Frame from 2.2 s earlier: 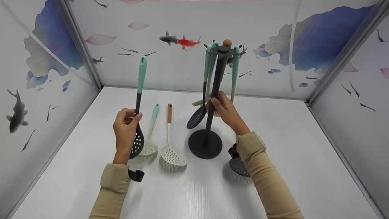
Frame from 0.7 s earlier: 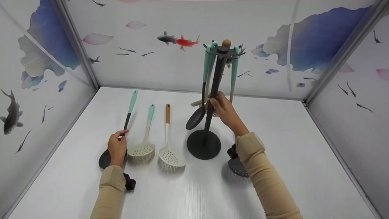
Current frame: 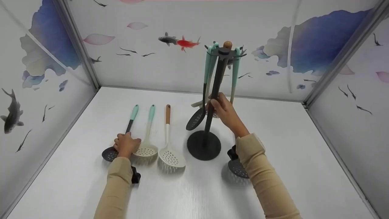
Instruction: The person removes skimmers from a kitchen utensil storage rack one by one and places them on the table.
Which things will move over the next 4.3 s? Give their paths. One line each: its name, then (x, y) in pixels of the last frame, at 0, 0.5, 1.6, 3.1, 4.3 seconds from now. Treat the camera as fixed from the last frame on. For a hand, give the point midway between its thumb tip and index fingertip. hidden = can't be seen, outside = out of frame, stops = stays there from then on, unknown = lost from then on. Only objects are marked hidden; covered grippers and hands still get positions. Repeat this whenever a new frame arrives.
black skimmer with mint handle: (204, 90) (204, 90) (204, 90) (201, 96) (189, 96)
left hand: (138, 137) (138, 136) (160, 109) (206, 86) (194, 84)

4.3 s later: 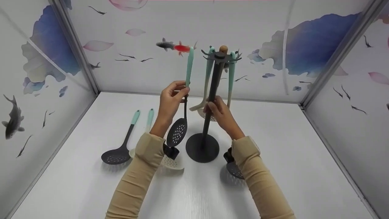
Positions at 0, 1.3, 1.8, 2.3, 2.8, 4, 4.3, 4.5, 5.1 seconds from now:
black skimmer with mint handle: (186, 99) (93, 107) (72, 121) (77, 123) (83, 124) (90, 132) (96, 134) stops
left hand: (191, 87) (94, 98) (75, 111) (83, 117) (92, 130) (99, 146) (102, 147) (102, 147) (115, 136)

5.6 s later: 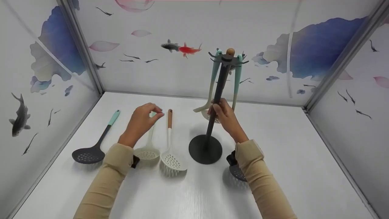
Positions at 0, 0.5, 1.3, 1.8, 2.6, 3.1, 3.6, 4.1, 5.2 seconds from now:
cream skimmer with mint handle: (235, 94) (235, 94) (235, 94) (231, 100) (228, 101) (230, 105) (233, 107) (242, 108) (256, 141)
left hand: (166, 115) (212, 96) (232, 86) (231, 88) stops
right hand: (216, 105) (216, 105) (219, 101) (226, 122) (227, 114) (227, 119) (230, 120) (240, 118) (260, 145)

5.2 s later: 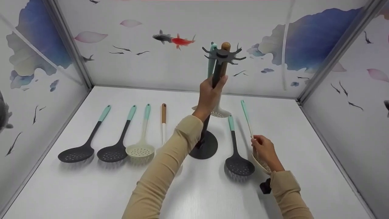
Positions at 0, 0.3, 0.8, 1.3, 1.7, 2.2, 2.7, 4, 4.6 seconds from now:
cream skimmer with mint handle: (251, 135) (253, 142) stops
white skimmer with wooden handle: (221, 82) (221, 82) (221, 82) (221, 82) (221, 82) (221, 82) (222, 83) (228, 89) (246, 98)
right hand: (255, 139) (257, 146) (259, 148) (259, 149) (247, 142) (227, 105) (223, 96) (232, 102) (247, 107)

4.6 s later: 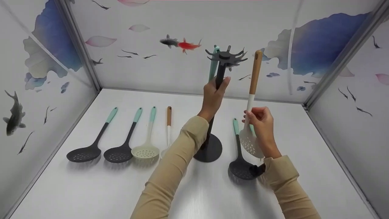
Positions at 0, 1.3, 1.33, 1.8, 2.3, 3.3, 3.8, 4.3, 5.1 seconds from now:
white skimmer with wooden handle: (250, 102) (286, 137) (285, 137) (277, 149) stops
cream skimmer with mint handle: (211, 83) (211, 83) (211, 83) (211, 83) (211, 83) (211, 83) (213, 84) (218, 85) (246, 90)
right hand: (252, 111) (285, 142) (285, 143) (277, 151) (274, 148) (226, 100) (220, 91) (219, 94) (248, 92)

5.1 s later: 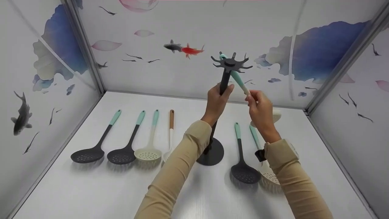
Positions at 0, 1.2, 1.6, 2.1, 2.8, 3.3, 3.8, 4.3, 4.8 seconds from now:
cream skimmer with mint handle: (248, 94) (250, 95) (246, 96) (241, 95) (281, 115) (306, 138) (315, 151) (313, 152) (307, 156)
right hand: (249, 96) (249, 96) (244, 95) (241, 94) (281, 115) (306, 135) (314, 148) (312, 152) (302, 156)

